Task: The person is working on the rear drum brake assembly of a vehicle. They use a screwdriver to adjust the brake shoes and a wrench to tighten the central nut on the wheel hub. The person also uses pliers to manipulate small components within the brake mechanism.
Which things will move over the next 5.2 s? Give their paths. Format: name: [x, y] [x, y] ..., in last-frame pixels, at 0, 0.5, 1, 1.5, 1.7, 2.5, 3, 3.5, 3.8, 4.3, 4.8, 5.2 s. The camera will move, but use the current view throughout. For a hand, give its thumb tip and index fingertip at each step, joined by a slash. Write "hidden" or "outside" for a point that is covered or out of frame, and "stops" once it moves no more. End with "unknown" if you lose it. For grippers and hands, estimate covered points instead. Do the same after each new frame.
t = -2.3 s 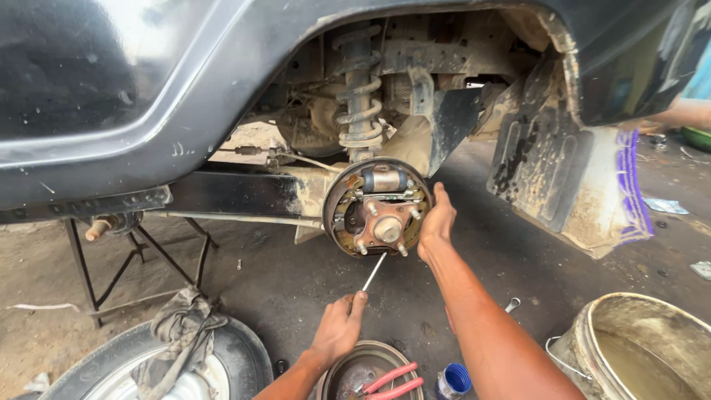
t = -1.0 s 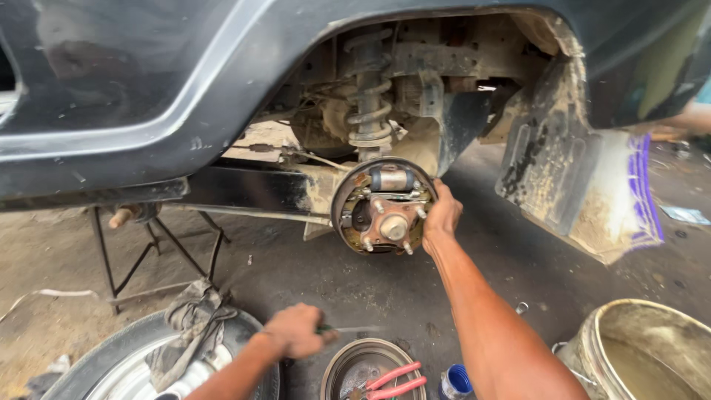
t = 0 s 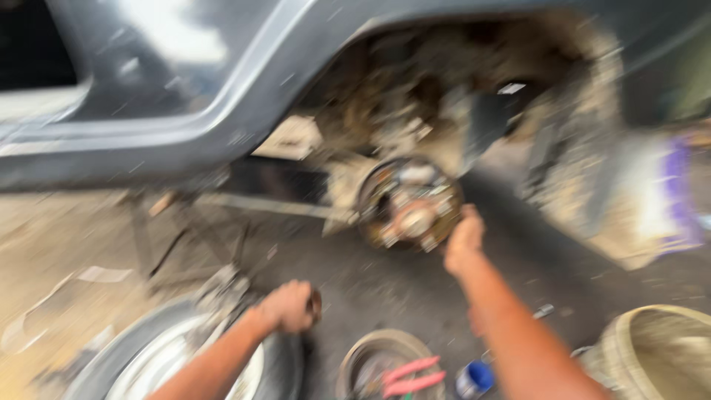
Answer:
green-handled screwdriver: [365, 373] [367, 399] [367, 399] [367, 399] [367, 399] [367, 399] [367, 399] hidden hidden hidden hidden hidden
left hand: [311, 318]/[314, 309] [160, 395]/[167, 386] outside/[147, 392] outside/[144, 383] [141, 394]/[146, 370] [270, 303]/[276, 304] [400, 288]/[392, 279] [485, 181]/[489, 161] [476, 203]/[475, 178] [472, 216]/[457, 210] [470, 216]/[462, 199] [468, 217]/[459, 208]
right hand: [467, 207]/[449, 208] [330, 330]/[332, 321] [334, 328]/[337, 321] [362, 314]/[367, 305] [370, 317]/[374, 309] [321, 314]/[315, 293] [448, 290]/[443, 277] [468, 190]/[465, 192] [463, 193]/[461, 195] [455, 194]/[443, 198] [461, 196]/[459, 200] [459, 194]/[454, 199]

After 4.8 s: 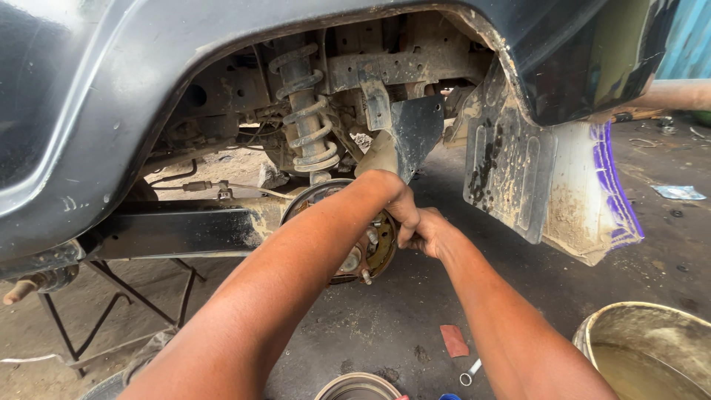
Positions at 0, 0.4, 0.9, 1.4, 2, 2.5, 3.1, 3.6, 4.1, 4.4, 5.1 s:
left hand: [396, 245]/[393, 223] [395, 246]/[392, 232] [389, 244]/[387, 236] [396, 242]/[392, 227] [419, 200]/[402, 191] [416, 202]/[403, 191] [416, 204]/[404, 192] [414, 204]/[404, 189] [410, 204]/[405, 189] [409, 203]/[403, 187] [413, 203]/[398, 198]
right hand: [396, 216]/[394, 221] [393, 214]/[389, 220] [393, 222]/[393, 224] [392, 218]/[386, 223] [388, 215]/[376, 213] [389, 220]/[376, 210] [382, 216]/[374, 214] [380, 215]/[374, 217] [380, 212]/[372, 216] [382, 213]/[373, 219] [407, 254]/[412, 241]

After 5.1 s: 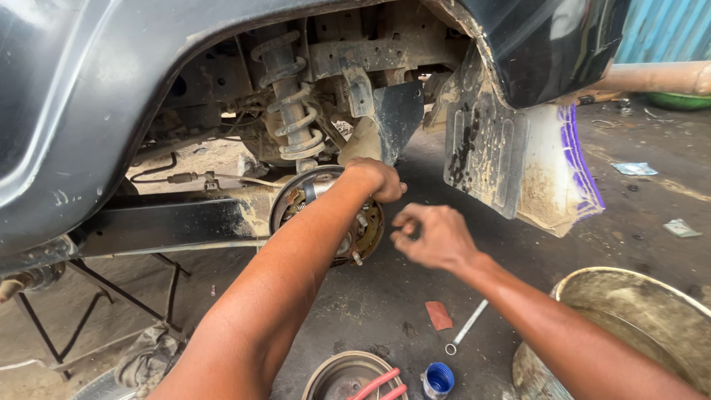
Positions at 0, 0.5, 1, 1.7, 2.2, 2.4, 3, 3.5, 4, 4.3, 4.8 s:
green-handled screwdriver: hidden hidden outside outside outside outside outside [315, 369] [384, 329] [420, 283] [430, 232]
small metal brake shoe retaining clip: hidden hidden hidden hidden hidden hidden [349, 316] [372, 288] [395, 262] [395, 250] [390, 221]
left hand: [398, 188]/[383, 185] [384, 191]/[381, 188] [394, 194]/[385, 182] outside/[314, 392] outside outside [354, 367]/[342, 349] [309, 355]/[312, 345] [397, 338]/[392, 315] [425, 322]/[435, 307] [374, 203]/[370, 187]
right hand: [395, 236]/[399, 224] [374, 228]/[385, 223] [366, 228]/[376, 227] outside outside outside [352, 324]/[342, 314] [381, 312]/[371, 306] [393, 264]/[393, 262] [399, 254]/[395, 247] [390, 232]/[403, 222]

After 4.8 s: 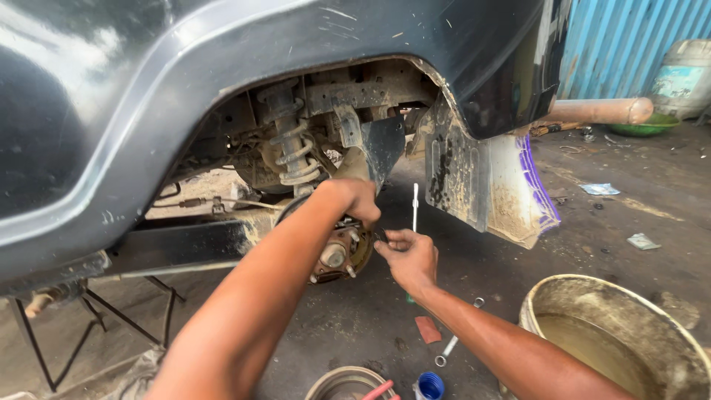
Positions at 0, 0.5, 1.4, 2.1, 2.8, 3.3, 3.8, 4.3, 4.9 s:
green-handled screwdriver: [413, 242] [404, 255] [401, 262] [395, 257] [398, 255] [393, 257] [400, 250] stops
small metal brake shoe retaining clip: [379, 236] [378, 241] [373, 246] [363, 246] [368, 243] stops
left hand: [365, 220]/[361, 206] [357, 232]/[357, 228] [353, 227]/[357, 226] [353, 228]/[355, 227] [353, 229]/[355, 230] [357, 229]/[356, 230] [363, 233]/[361, 230] [361, 231]/[361, 231] [357, 228]/[357, 231]
right hand: [379, 246]/[390, 237] [377, 250]/[379, 247] [375, 259]/[375, 254] [364, 255]/[367, 251] [369, 251]/[370, 251] [367, 247]/[367, 251] [370, 244]/[375, 252] stops

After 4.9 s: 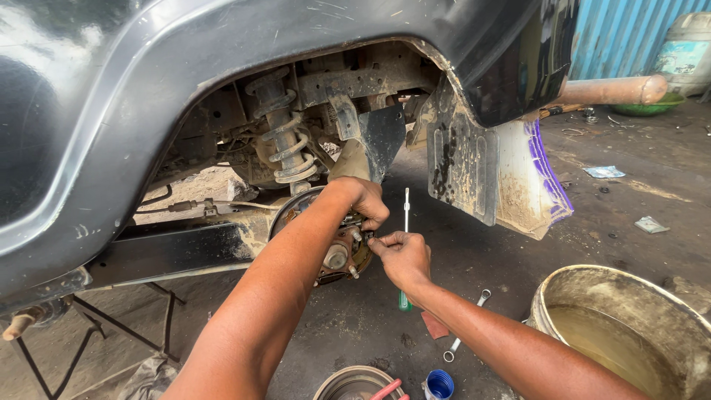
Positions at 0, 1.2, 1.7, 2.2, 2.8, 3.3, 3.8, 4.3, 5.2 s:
green-handled screwdriver: [405, 248] [405, 248] [405, 248] [405, 246] [405, 246] [404, 245] [404, 243] [398, 232] [385, 230]
right hand: [370, 243]/[378, 251] [369, 244]/[376, 250] [369, 244]/[376, 249] [369, 244]/[377, 250] [369, 244]/[377, 252] [368, 245]/[376, 252] [369, 242]/[376, 249] [362, 245]/[372, 233] [357, 242]/[373, 236]

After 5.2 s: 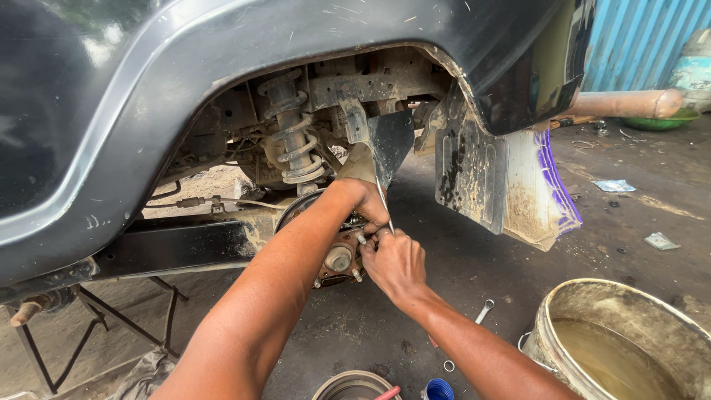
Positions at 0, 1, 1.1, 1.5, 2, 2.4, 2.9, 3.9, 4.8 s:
green-handled screwdriver: [393, 236] [406, 231] [405, 230] [402, 230] [415, 235] [458, 321] [434, 274] [423, 275] [401, 269]
left hand: [361, 229]/[366, 226] [362, 233]/[365, 230] [363, 236]/[367, 228] [365, 237]/[373, 217] [363, 233]/[375, 214] [364, 233]/[371, 224] [365, 234]/[367, 220] [366, 236]/[366, 221] [368, 235]/[372, 224]
right hand: [365, 247]/[381, 241] [371, 249]/[379, 238] [371, 245]/[377, 237] [370, 248]/[388, 243] [388, 259]/[398, 247] [463, 321]/[443, 302] [435, 289]/[437, 271] [427, 289]/[429, 268] [413, 289]/[411, 284]

